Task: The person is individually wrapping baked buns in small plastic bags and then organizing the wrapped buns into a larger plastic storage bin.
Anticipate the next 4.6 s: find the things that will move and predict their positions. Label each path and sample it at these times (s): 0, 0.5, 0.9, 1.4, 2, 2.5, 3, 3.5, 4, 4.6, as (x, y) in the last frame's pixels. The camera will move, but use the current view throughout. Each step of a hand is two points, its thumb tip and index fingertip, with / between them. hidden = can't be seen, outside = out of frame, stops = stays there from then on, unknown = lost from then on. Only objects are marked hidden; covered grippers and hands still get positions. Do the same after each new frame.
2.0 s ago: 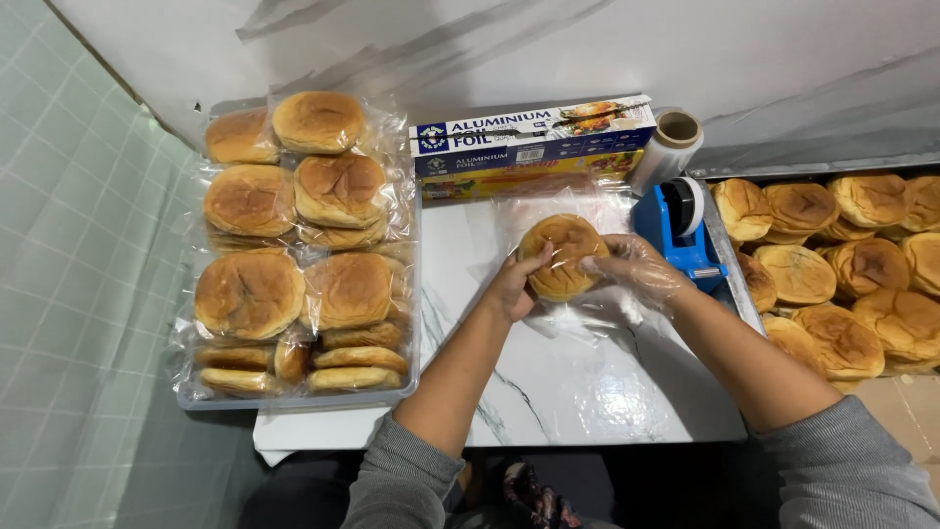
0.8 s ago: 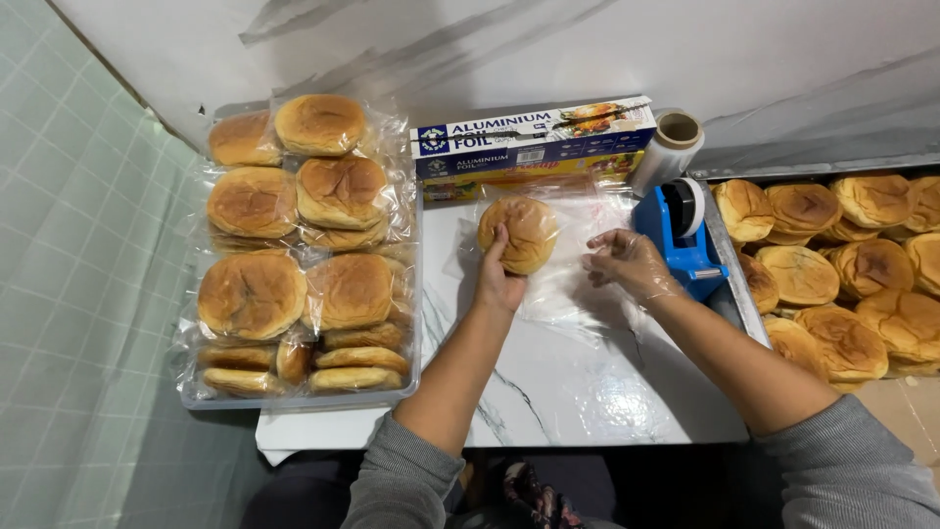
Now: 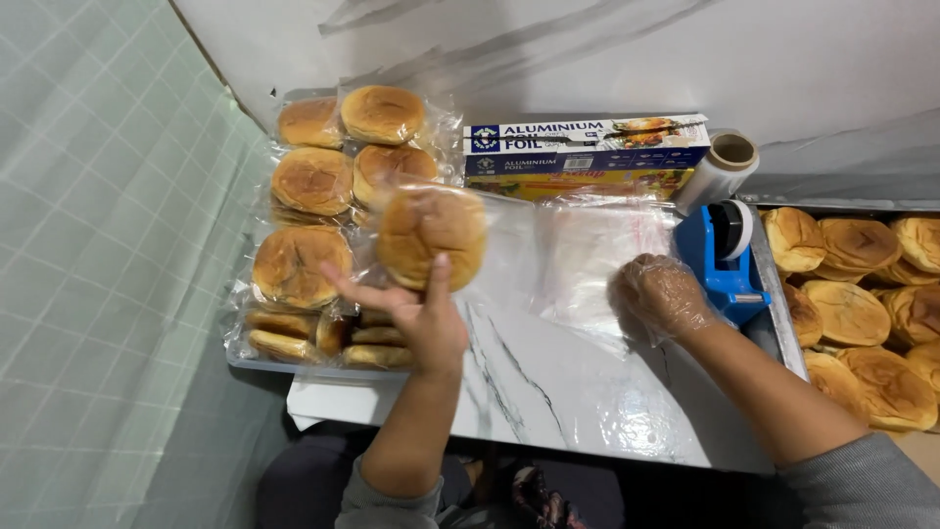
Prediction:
bun in clear plastic bag: (430, 237) (374, 257) (375, 254) (368, 262) stops
small clear plastic bag: hidden hidden hidden hidden (611, 261) (607, 262) (584, 246) (618, 270) (617, 272) (611, 269)
left hand: (447, 248)/(322, 259) (399, 267)/(334, 232) (394, 265)/(373, 243) (529, 290)/(546, 271) (579, 282)/(569, 216) (576, 286)/(560, 211) (580, 245)/(581, 220) (603, 257)/(597, 234) (601, 254)/(597, 248) (593, 248)/(579, 243)
right hand: (625, 288)/(630, 281) (626, 287)/(629, 279) (623, 285)/(627, 278) (635, 280)/(635, 277) (610, 311)/(623, 278) (654, 245)/(650, 249) (586, 314)/(579, 276) (643, 256)/(666, 253) (649, 256)/(660, 248) (654, 244)/(649, 249)

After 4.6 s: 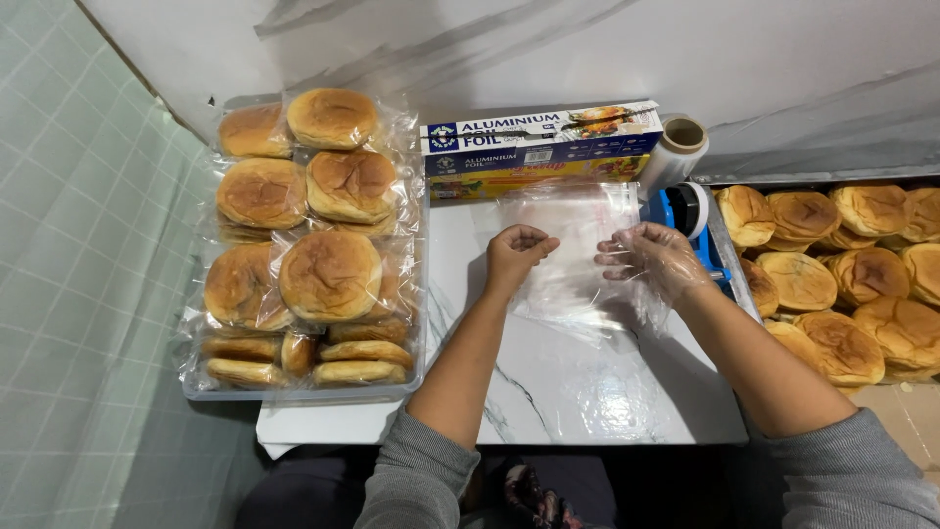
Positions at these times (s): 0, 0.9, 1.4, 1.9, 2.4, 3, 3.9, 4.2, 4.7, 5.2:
left hand: (560, 241)/(545, 237) (552, 238)/(552, 230) (551, 243)/(555, 230) (566, 271)/(575, 245) (547, 235)/(582, 247) (552, 236)/(584, 239) (559, 237)/(553, 200) (567, 249)/(572, 225) (561, 241)/(582, 239) (513, 218)/(527, 202)
right hand: (618, 232)/(614, 238) (623, 236)/(593, 223) (637, 232)/(591, 226) (609, 286)/(585, 219) (639, 266)/(597, 200) (638, 247)/(589, 210) (602, 279)/(578, 213) (590, 278)/(561, 233) (603, 282)/(574, 227) (796, 227)/(797, 193)

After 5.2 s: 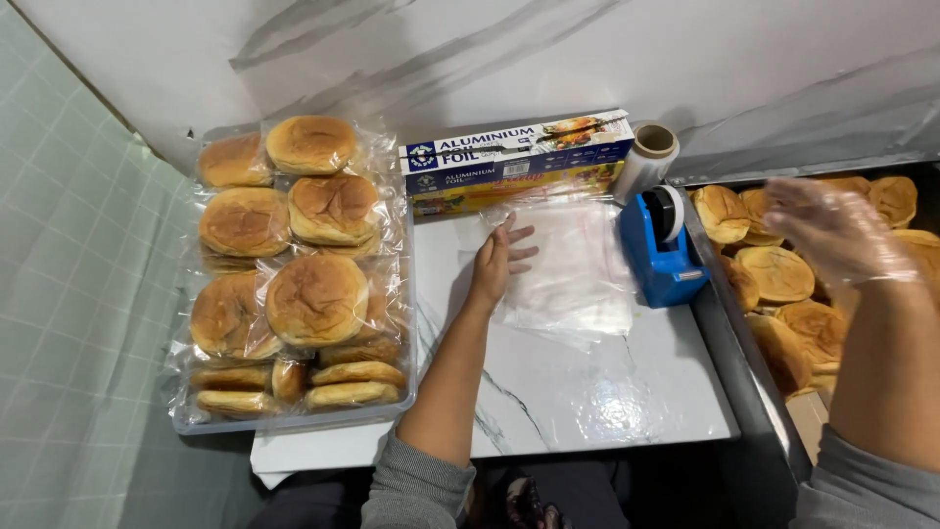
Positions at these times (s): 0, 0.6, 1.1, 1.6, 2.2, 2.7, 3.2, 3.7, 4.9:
round golden bun: (868, 312) (868, 312) hidden hidden (603, 248) (588, 241) (564, 255) (544, 243) (567, 243)
small clear plastic bag: (552, 264) (547, 266) (547, 261) (546, 262) (556, 265) (568, 261) (565, 261) (552, 249) (570, 240)
left hand: (497, 229)/(510, 212) (486, 227)/(499, 212) (479, 222)/(495, 212) (479, 223)/(498, 210) (505, 223)/(520, 226) (549, 251)/(527, 224) (547, 254)/(538, 241) (540, 243)/(530, 239) (504, 223)/(513, 213)
right hand: (768, 220)/(765, 188) (832, 277)/(855, 271) unknown

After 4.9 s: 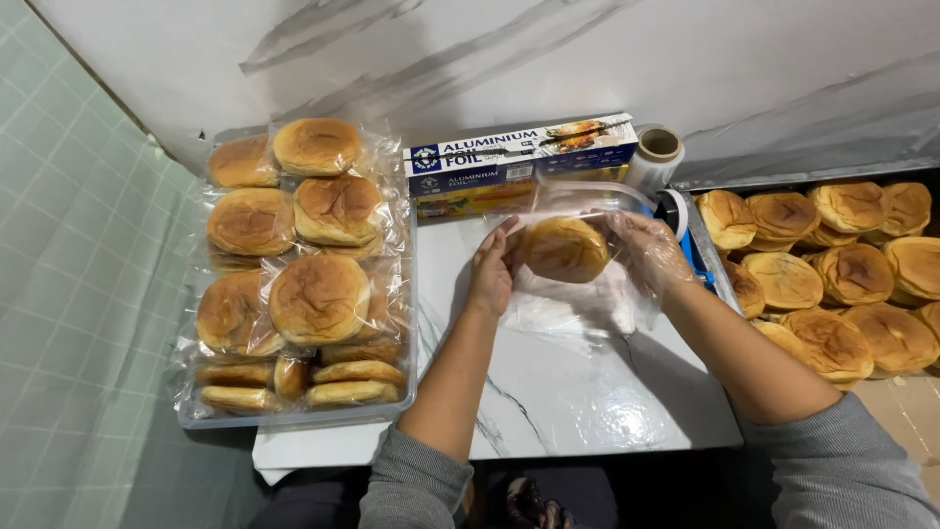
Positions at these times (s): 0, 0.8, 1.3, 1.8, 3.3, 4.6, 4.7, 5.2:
round golden bun: (562, 250) (559, 263) (548, 252) (548, 249) (563, 237) (523, 246) (522, 246) (515, 242)
small clear plastic bag: (570, 247) (562, 253) (555, 246) (552, 246) (555, 236) (523, 242) (522, 242) (515, 237)
left hand: (504, 229)/(515, 218) (520, 228)/(534, 227) (505, 225)/(518, 226) (518, 233)/(516, 244) (521, 236)/(510, 217) (509, 235)/(516, 228) (511, 237)/(515, 228) (500, 231)/(504, 222)
right hand: (609, 214)/(598, 211) (596, 227)/(586, 222) (609, 220)/(605, 214) (598, 227)/(597, 233) (576, 263)/(571, 234) (583, 258)/(583, 242) (579, 260)/(584, 252) (569, 257)/(569, 233)

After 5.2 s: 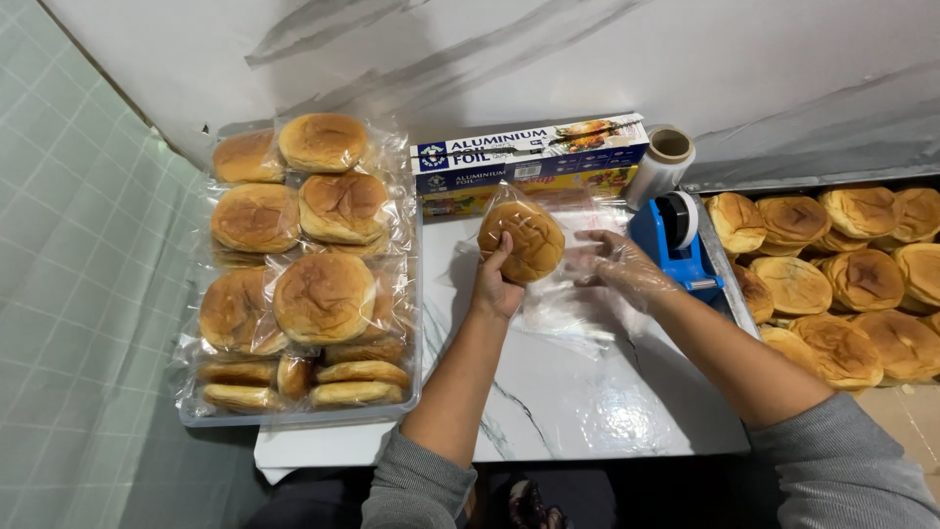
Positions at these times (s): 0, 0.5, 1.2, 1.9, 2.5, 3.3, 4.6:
round golden bun: (521, 241) (505, 241) (512, 246) (207, 192) (241, 202) stops
small clear plastic bag: (521, 237) (506, 238) (512, 244) (210, 192) (241, 202) stops
left hand: (506, 230)/(510, 221) (484, 227)/(492, 226) (506, 232)/(490, 237) (196, 190)/(97, 233) (237, 202)/(183, 156) (549, 300)/(563, 286) (559, 275)/(570, 267)
right hand: (576, 258)/(576, 233) (579, 266)/(578, 264) (580, 277)/(585, 270) (583, 278)/(581, 272) (576, 265)/(582, 277) (590, 296)/(583, 266) (606, 284)/(606, 287)

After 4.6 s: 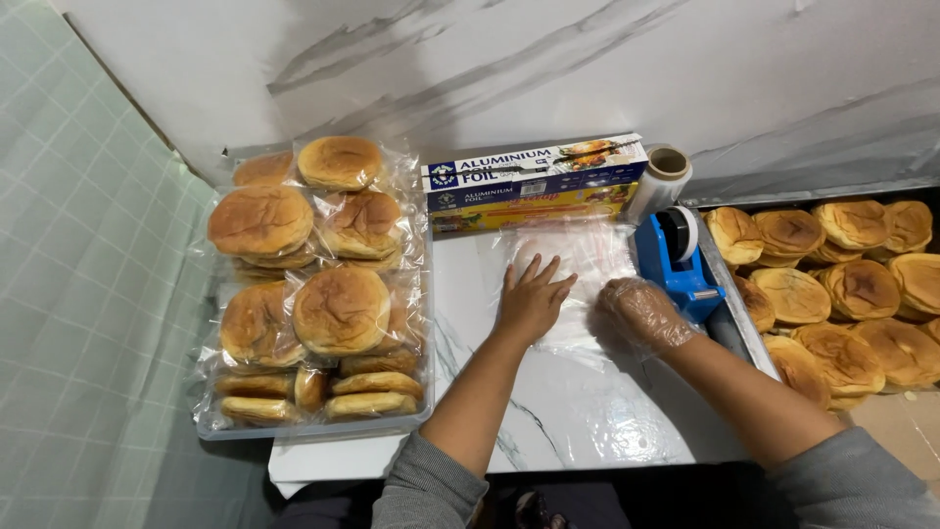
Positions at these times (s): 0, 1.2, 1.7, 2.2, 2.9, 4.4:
small clear plastic bag: (570, 279) (572, 254) (579, 262) (581, 273) (584, 266) (584, 282)
left hand: (567, 285)/(576, 278) (535, 254)/(518, 240) (519, 244)/(524, 232) (520, 247)/(539, 247) (513, 250)/(534, 252) (564, 271)/(553, 270)
right hand: (611, 294)/(611, 297) (622, 261)/(628, 237) (632, 253)/(637, 244) (633, 251)/(635, 243) (658, 237)/(658, 235) (618, 271)/(609, 264)

